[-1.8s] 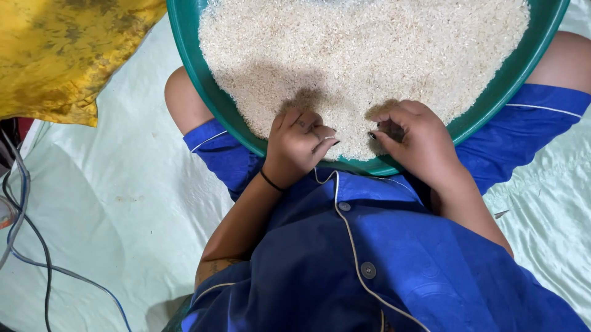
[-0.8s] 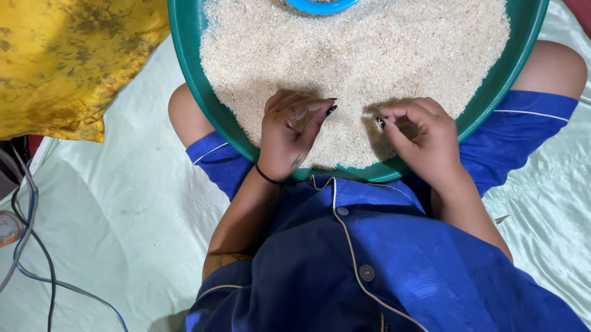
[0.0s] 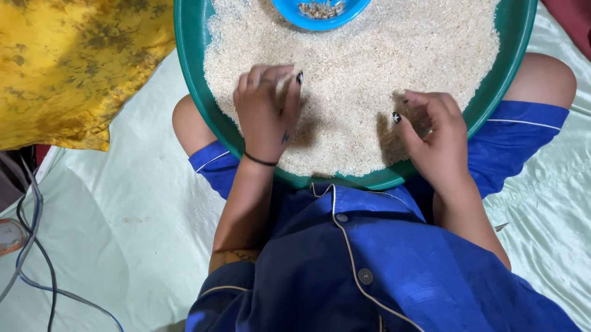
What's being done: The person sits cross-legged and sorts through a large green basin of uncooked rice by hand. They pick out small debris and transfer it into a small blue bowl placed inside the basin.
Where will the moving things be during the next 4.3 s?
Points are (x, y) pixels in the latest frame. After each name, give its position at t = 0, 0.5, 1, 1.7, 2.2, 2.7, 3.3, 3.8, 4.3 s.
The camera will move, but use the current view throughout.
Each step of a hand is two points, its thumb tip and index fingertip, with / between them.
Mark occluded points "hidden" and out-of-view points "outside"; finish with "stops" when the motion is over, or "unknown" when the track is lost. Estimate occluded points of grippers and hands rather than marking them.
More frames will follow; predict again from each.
uncooked white rice: (349, 76) (341, 83) (340, 83) (347, 75) stops
left hand: (294, 78)/(291, 71) (324, 122)/(314, 91) (309, 107)/(316, 80) (325, 78)/(326, 67) (324, 88)/(325, 89) (312, 5)/outside (338, 107)/(312, 128) (314, 92)/(310, 66) (307, 178)/(278, 127)
right hand: (403, 118)/(408, 96) (344, 109)/(349, 86) (389, 105)/(374, 78) (386, 106)/(379, 101) (385, 104)/(378, 100) (386, 102)/(378, 99) (361, 103)/(366, 71) (409, 81)/(398, 63) (391, 164)/(405, 112)

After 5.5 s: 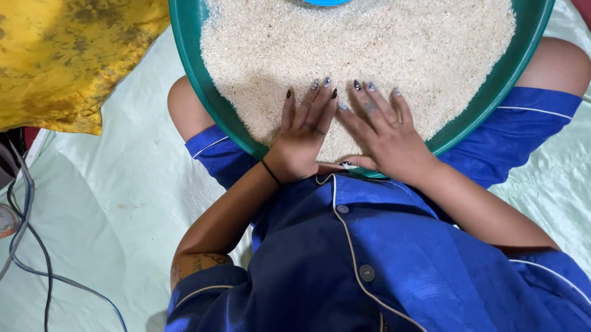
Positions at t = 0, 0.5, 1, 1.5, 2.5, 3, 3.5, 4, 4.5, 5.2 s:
left hand: (349, 168)/(333, 101) (309, 93)/(338, 68) (346, 84)/(344, 74) (347, 80)/(344, 80) (325, 69)/(303, 38) (328, 123)/(333, 97) (311, 125)/(319, 98) (363, 115)/(362, 83) (314, 98)/(318, 75) (329, 102)/(341, 76)
right hand: (341, 164)/(339, 110) (375, 132)/(356, 79) (368, 95)/(388, 101) (371, 99)/(400, 111) (380, 87)/(404, 31) (360, 118)/(357, 107) (415, 69)/(430, 30) (361, 123)/(354, 111) (375, 83)/(391, 29) (438, 55)/(434, 32)

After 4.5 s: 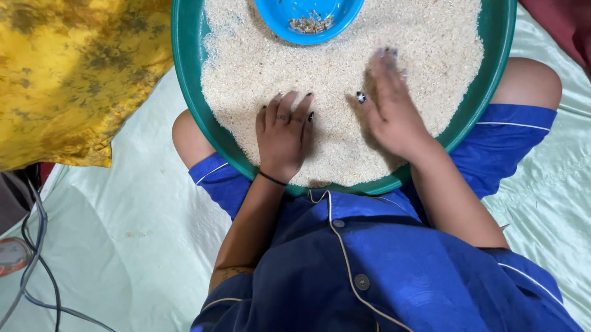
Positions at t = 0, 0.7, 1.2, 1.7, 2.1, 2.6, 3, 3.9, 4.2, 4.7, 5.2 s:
left hand: (309, 117)/(311, 95) (324, 120)/(332, 96) (305, 121)/(303, 94) (323, 153)/(324, 106) (322, 147)/(316, 79) (326, 95)/(319, 95) (320, 95)/(320, 99) (320, 110)/(315, 114) (310, 97)/(313, 93) (330, 125)/(326, 122) (338, 73)/(328, 60)
right hand: (363, 100)/(374, 51) (420, 72)/(413, 52) (346, 139)/(331, 112) (343, 143)/(327, 113) (370, 120)/(361, 78) (347, 90)/(345, 83) (365, 85)/(362, 85) outside (364, 75)/(352, 69) (363, 123)/(362, 116) (385, 98)/(371, 93)

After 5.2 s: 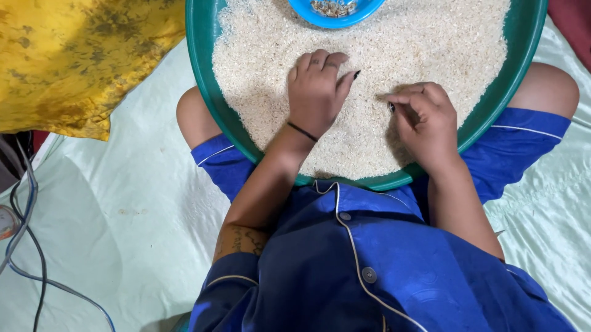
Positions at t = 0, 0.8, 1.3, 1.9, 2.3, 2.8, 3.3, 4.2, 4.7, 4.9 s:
left hand: (353, 72)/(343, 58) (296, 107)/(278, 89) (299, 79)/(306, 78) (340, 145)/(332, 137) (338, 134)/(328, 130) (327, 172)/(318, 173) (322, 146)/(323, 131) (315, 124)/(320, 119) (344, 104)/(343, 65) (344, 117)/(348, 79)
right hand: (399, 102)/(386, 96) (402, 130)/(419, 91) (404, 76)/(380, 71) (376, 142)/(371, 136) (382, 128)/(379, 122) (373, 170)/(370, 166) (383, 149)/(373, 140) (387, 114)/(377, 90) (350, 109)/(347, 70) (356, 119)/(353, 79)

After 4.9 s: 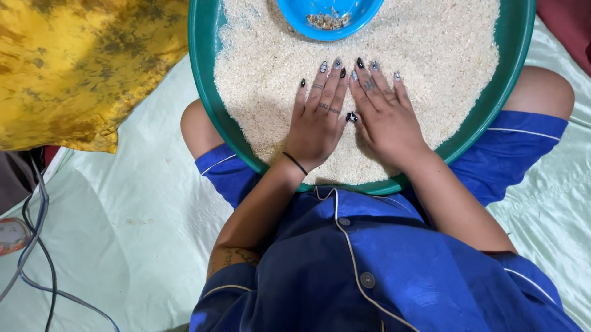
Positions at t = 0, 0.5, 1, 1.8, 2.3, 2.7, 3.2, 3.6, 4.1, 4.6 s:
left hand: (344, 117)/(347, 79) (331, 117)/(330, 103) (340, 93)/(338, 95) (324, 78)/(334, 77) (329, 75)/(326, 50) (343, 104)/(341, 83) (328, 97)/(330, 73) (299, 79)/(339, 69) (280, 79)/(335, 61) (343, 109)/(344, 102)
right hand: (355, 118)/(351, 79) (359, 118)/(351, 110) (372, 110)/(361, 109) (370, 111)/(366, 103) (391, 85)/(382, 65) (358, 103)/(349, 87) (365, 104)/(355, 76) (410, 74)/(372, 61) (417, 74)/(382, 53) (360, 107)/(357, 103)

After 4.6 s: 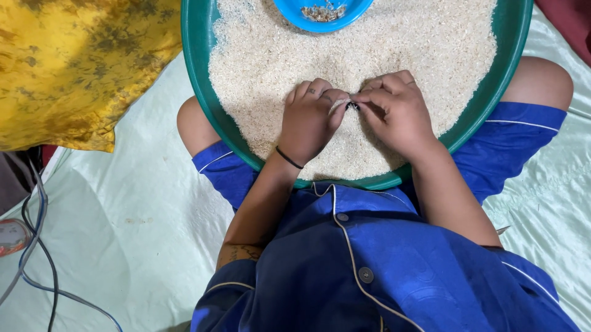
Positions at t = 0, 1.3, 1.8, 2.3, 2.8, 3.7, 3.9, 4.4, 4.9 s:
left hand: (342, 106)/(343, 100) (324, 5)/outside (333, 97)/(330, 69) (313, 102)/(329, 79) (333, 77)/(337, 54) (308, 77)/(335, 61) (335, 92)/(338, 87) (335, 118)/(336, 114) (331, 121)/(332, 120)
right hand: (359, 104)/(356, 101) (386, 90)/(378, 85) (362, 96)/(373, 47) (374, 106)/(364, 72) (368, 100)/(376, 53) (411, 70)/(391, 56) (391, 81)/(383, 70) (399, 92)/(388, 63) (392, 88)/(379, 85)

